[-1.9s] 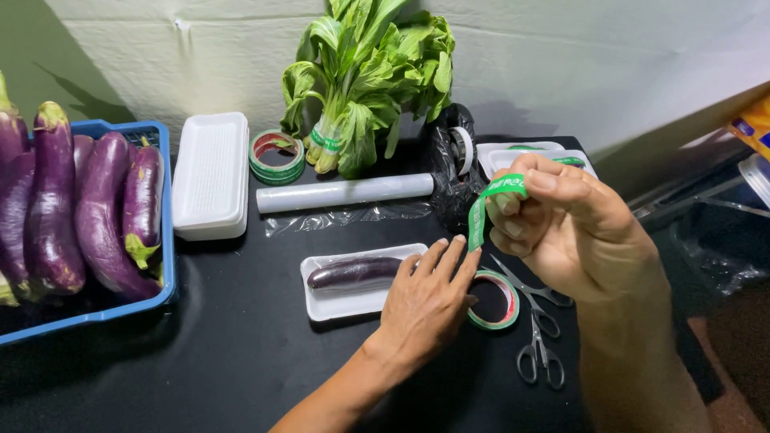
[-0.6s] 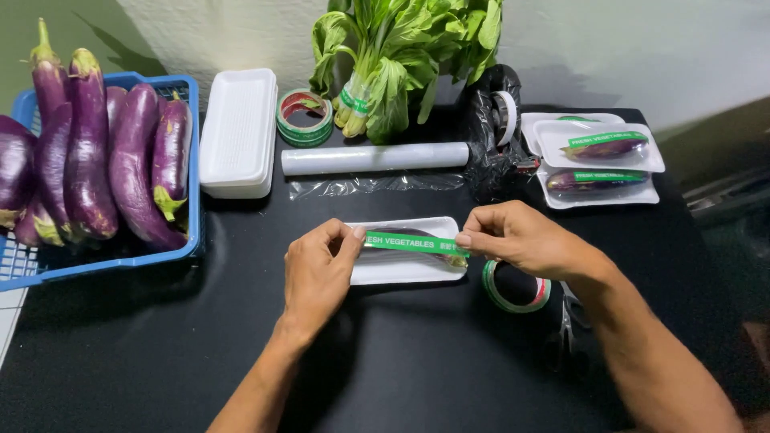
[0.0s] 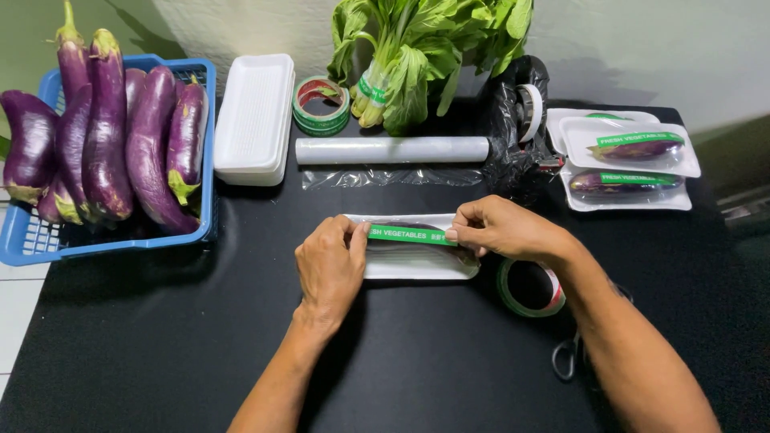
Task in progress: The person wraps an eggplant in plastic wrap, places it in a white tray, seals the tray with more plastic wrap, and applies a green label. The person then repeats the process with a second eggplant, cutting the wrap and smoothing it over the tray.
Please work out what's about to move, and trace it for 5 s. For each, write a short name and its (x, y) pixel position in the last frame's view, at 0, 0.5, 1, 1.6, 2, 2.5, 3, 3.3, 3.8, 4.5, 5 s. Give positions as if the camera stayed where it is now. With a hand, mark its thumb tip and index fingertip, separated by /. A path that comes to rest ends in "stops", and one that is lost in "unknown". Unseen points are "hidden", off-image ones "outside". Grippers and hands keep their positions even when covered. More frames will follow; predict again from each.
green printed label strip: (409, 235) (410, 237) (409, 238) (414, 240) (414, 239) (415, 239) (412, 235) (418, 239) (412, 242) (416, 247) (427, 251)
wrapped white tray with eggplant: (409, 249) (409, 249) (409, 249) (409, 249) (409, 249) (409, 249) (409, 249) (409, 249) (409, 249) (409, 249) (432, 258)
left hand: (366, 226)/(356, 239) (370, 231)/(358, 242) (367, 229)/(347, 219) (411, 290)/(397, 230) (414, 293)/(401, 230) (412, 293)/(403, 230) (411, 290)/(394, 228) (392, 286)/(381, 228) (400, 305)/(407, 242) (340, 247)/(333, 214) (359, 279)/(344, 224)
right hand: (447, 239)/(459, 248) (448, 238)/(458, 248) (445, 241)/(456, 251) (450, 244)/(463, 255) (452, 244)/(464, 254) (456, 241)/(464, 251) (410, 276)/(408, 233) (456, 283)/(457, 241) (418, 294)/(414, 250) (480, 256)/(492, 250) (513, 244)/(507, 238)

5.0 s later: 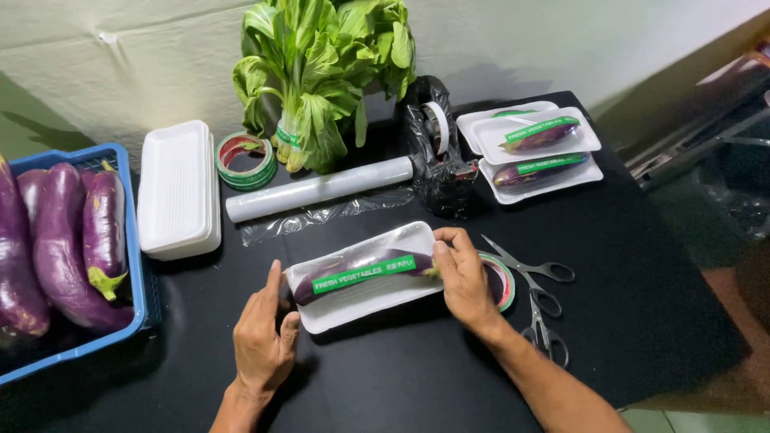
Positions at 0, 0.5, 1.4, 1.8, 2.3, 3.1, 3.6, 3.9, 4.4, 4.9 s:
green printed label strip: (363, 272) (578, 217) (568, 211) stops
wrapped white tray with eggplant: (365, 278) (572, 229) (557, 226) stops
green tape roll: (485, 284) (485, 284) (485, 284) (485, 284) (485, 284) (481, 289) (481, 290) (481, 290) (483, 301) (483, 301)
left hand: (296, 318)/(274, 267) (309, 309)/(303, 270) (307, 307)/(304, 278) (309, 307)/(306, 280) (309, 305)/(307, 280) (309, 306)/(306, 280) (294, 301)/(288, 276) (273, 298)/(266, 275) (248, 254)/(244, 241) (241, 236)/(239, 245)
right hand: (439, 245)/(434, 240) (644, 213)/(636, 205) (599, 217)/(591, 212) (503, 349)/(523, 320) (539, 309)/(556, 270) (497, 317)/(497, 308) (440, 288)/(439, 272) (464, 314)/(466, 292) (399, 216)/(398, 214) (396, 205)/(400, 207)

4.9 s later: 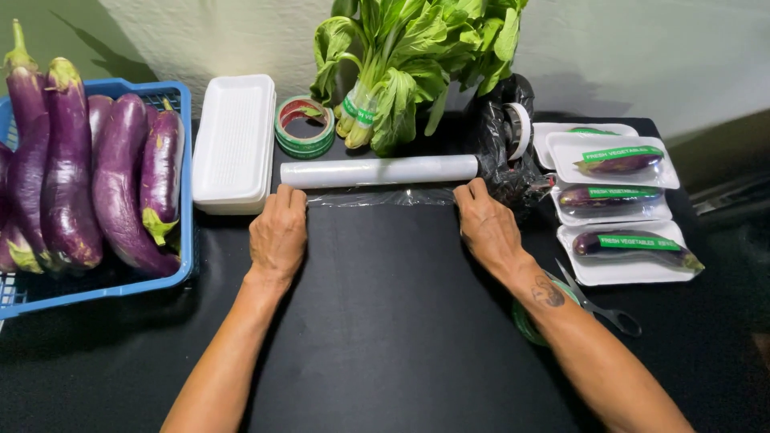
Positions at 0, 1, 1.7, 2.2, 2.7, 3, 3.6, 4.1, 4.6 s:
roll of clear plastic wrap: (379, 171) (373, 163) (378, 233) (393, 281) (393, 203) (391, 233) (400, 294) (407, 359) (406, 383)
left hand: (301, 199)/(298, 208) (297, 195)/(293, 202) (275, 185)/(269, 193) (256, 217)/(252, 217) (261, 157)/(257, 164) (273, 239)/(272, 248) (289, 407)/(295, 403) outside outside
right hand: (461, 200)/(464, 203) (452, 176)/(453, 185) (498, 189)/(489, 199) (560, 255)/(552, 249) (548, 173)/(540, 166) (538, 260)/(527, 243) (535, 399)/(515, 389) outside outside

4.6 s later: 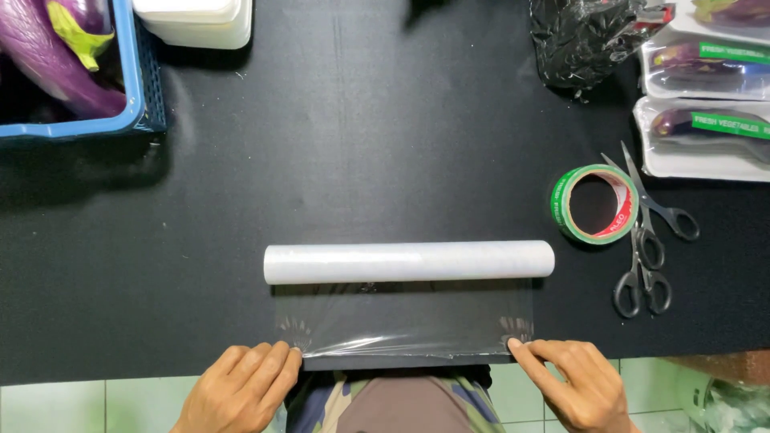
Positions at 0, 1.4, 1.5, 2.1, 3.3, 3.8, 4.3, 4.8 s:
roll of clear plastic wrap: (409, 261) (410, 270) (410, 270) (422, 250) (415, 168) (419, 157) (418, 92) (418, 91)
left hand: (285, 355)/(292, 355) (416, 377)/(447, 350) (427, 391)/(469, 337) (417, 411)/(447, 344) (432, 311)/(461, 234) (428, 319)/(456, 229) (429, 318)/(464, 234) (439, 299)/(465, 217)
right hand: (540, 356)/(516, 342) (549, 370)/(521, 349) (546, 374)/(521, 349) (392, 328)/(424, 242) (383, 117)/(420, 60) (391, 212)/(431, 138) (394, 28)/outside (397, 36)/outside

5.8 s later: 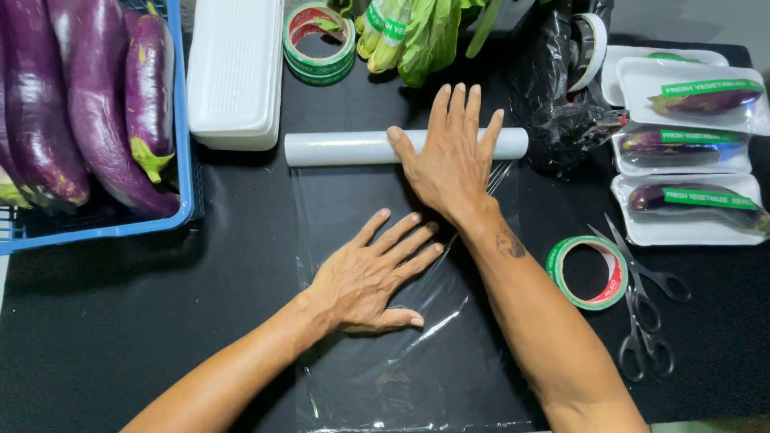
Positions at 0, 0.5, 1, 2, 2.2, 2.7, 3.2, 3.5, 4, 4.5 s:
roll of clear plastic wrap: (405, 147) (402, 123) (401, 123) (401, 97) (399, 92) (400, 92) (412, 94) stops
left hand: (426, 323)/(443, 247) (424, 326)/(441, 247) (429, 277)/(440, 205) (426, 254)/(429, 184) (425, 253)/(428, 183) (424, 254)/(431, 182) (382, 179)/(357, 125) (385, 178)/(354, 128) (389, 168)/(365, 114) (379, 169)/(345, 115)
right hand: (389, 131)/(443, 90) (388, 75)/(433, 94) (387, 77)/(433, 89) (374, 89)/(434, 87) (374, 75)/(441, 79) (395, 73)/(435, 114) (436, 156)/(453, 122) (434, 158)/(454, 121) (432, 155)/(443, 113) (435, 156)/(458, 115)

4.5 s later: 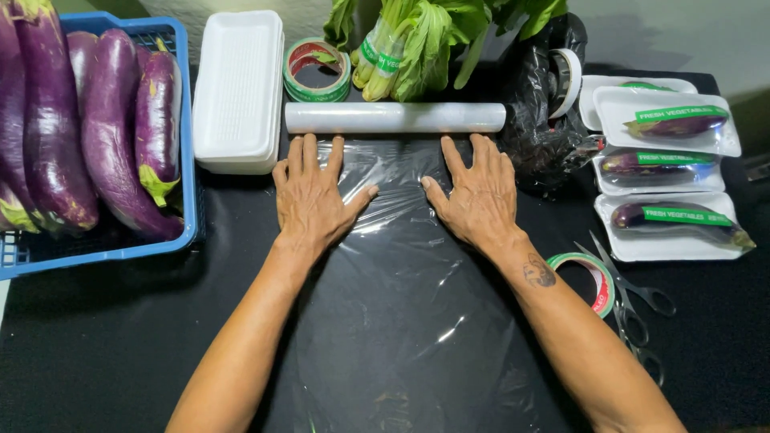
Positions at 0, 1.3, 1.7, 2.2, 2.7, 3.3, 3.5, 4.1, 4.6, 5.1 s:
empty white foam tray: (237, 85) (237, 85) (237, 85) (237, 85) (237, 85) (247, 85) (272, 89) (495, 182) (378, 331) (360, 336)
left hand: (372, 192)/(339, 141) (366, 363)/(341, 289) (367, 362)/(342, 291) (364, 359)/(339, 296) (327, 269)/(313, 250) (250, 141)/(269, 156) (246, 130)/(260, 145) (380, 258)/(346, 217) (367, 229)/(370, 208) (337, 214)/(337, 198)
right hand: (426, 180)/(447, 140) (469, 336)/(492, 279) (472, 334)/(493, 280) (473, 336)/(492, 285) (485, 327)/(503, 278) (483, 324)/(502, 279) (501, 336)/(515, 289) (575, 215)/(476, 155) (419, 197)/(393, 188) (368, 293)/(391, 294)

